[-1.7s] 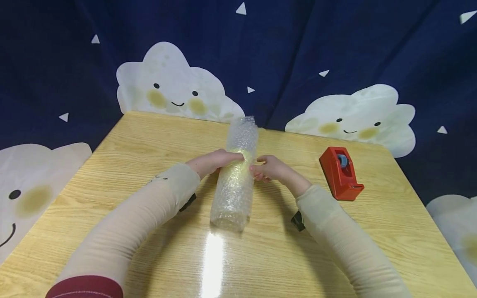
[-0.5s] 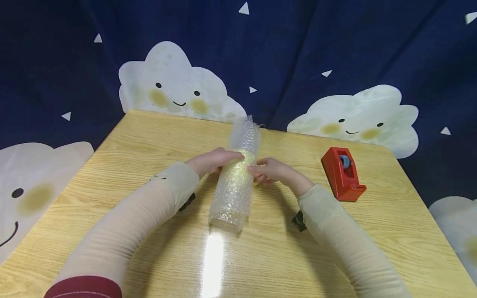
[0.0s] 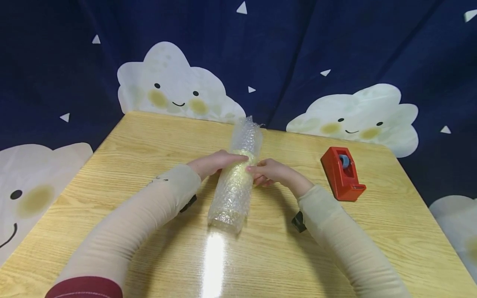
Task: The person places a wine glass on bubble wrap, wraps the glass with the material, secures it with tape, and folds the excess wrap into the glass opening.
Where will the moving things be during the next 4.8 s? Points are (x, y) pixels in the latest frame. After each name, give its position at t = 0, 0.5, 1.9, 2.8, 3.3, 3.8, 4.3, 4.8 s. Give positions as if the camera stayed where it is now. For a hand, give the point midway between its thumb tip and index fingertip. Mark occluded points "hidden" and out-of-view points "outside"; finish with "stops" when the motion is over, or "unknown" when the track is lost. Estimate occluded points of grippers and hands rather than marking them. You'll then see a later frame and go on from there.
yellow wine glass wrapped in bubble wrap: (236, 175) (241, 175) (255, 173) stops
left hand: (240, 157) (244, 159) (254, 159) stops
right hand: (252, 171) (255, 170) (269, 164) (313, 156) unknown

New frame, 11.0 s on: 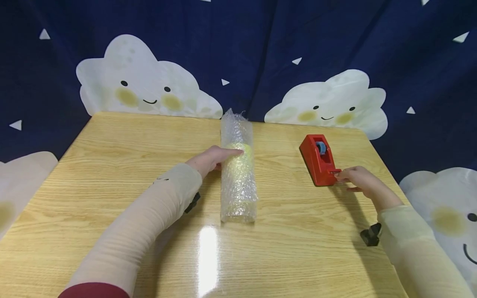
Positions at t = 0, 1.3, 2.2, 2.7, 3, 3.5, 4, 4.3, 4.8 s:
strip of clear tape: (335, 175) hidden (292, 154) (251, 148) (243, 150) (239, 152) stops

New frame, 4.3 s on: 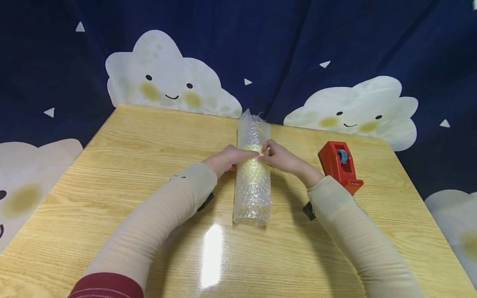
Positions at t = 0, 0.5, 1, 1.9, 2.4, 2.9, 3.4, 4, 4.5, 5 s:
yellow wine glass wrapped in bubble wrap: (253, 169) (253, 169) (253, 169) (253, 168) (252, 168) (253, 166) (258, 154) (265, 140) stops
left hand: (249, 152) (248, 151) (249, 152) (249, 153) (250, 153) (253, 152) (256, 137) (261, 131) (260, 134) (262, 135)
right hand: (263, 155) (265, 157) (273, 158) (271, 159) (266, 160) (265, 159) (272, 144) (276, 138) stops

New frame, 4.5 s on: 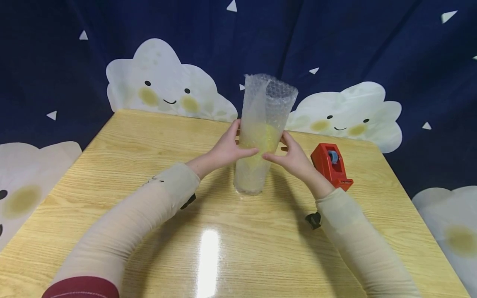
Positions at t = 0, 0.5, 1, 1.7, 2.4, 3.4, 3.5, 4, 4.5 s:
yellow wine glass wrapped in bubble wrap: (260, 142) (261, 142) (262, 142) (262, 143) (260, 148) (258, 152) stops
left hand: (255, 135) (257, 136) (250, 125) (253, 122) (254, 128) (257, 123) (260, 122) (260, 127) (258, 131)
right hand: (269, 141) (269, 141) (271, 141) (270, 141) (270, 134) (270, 131) (270, 131) (271, 134) (273, 122)

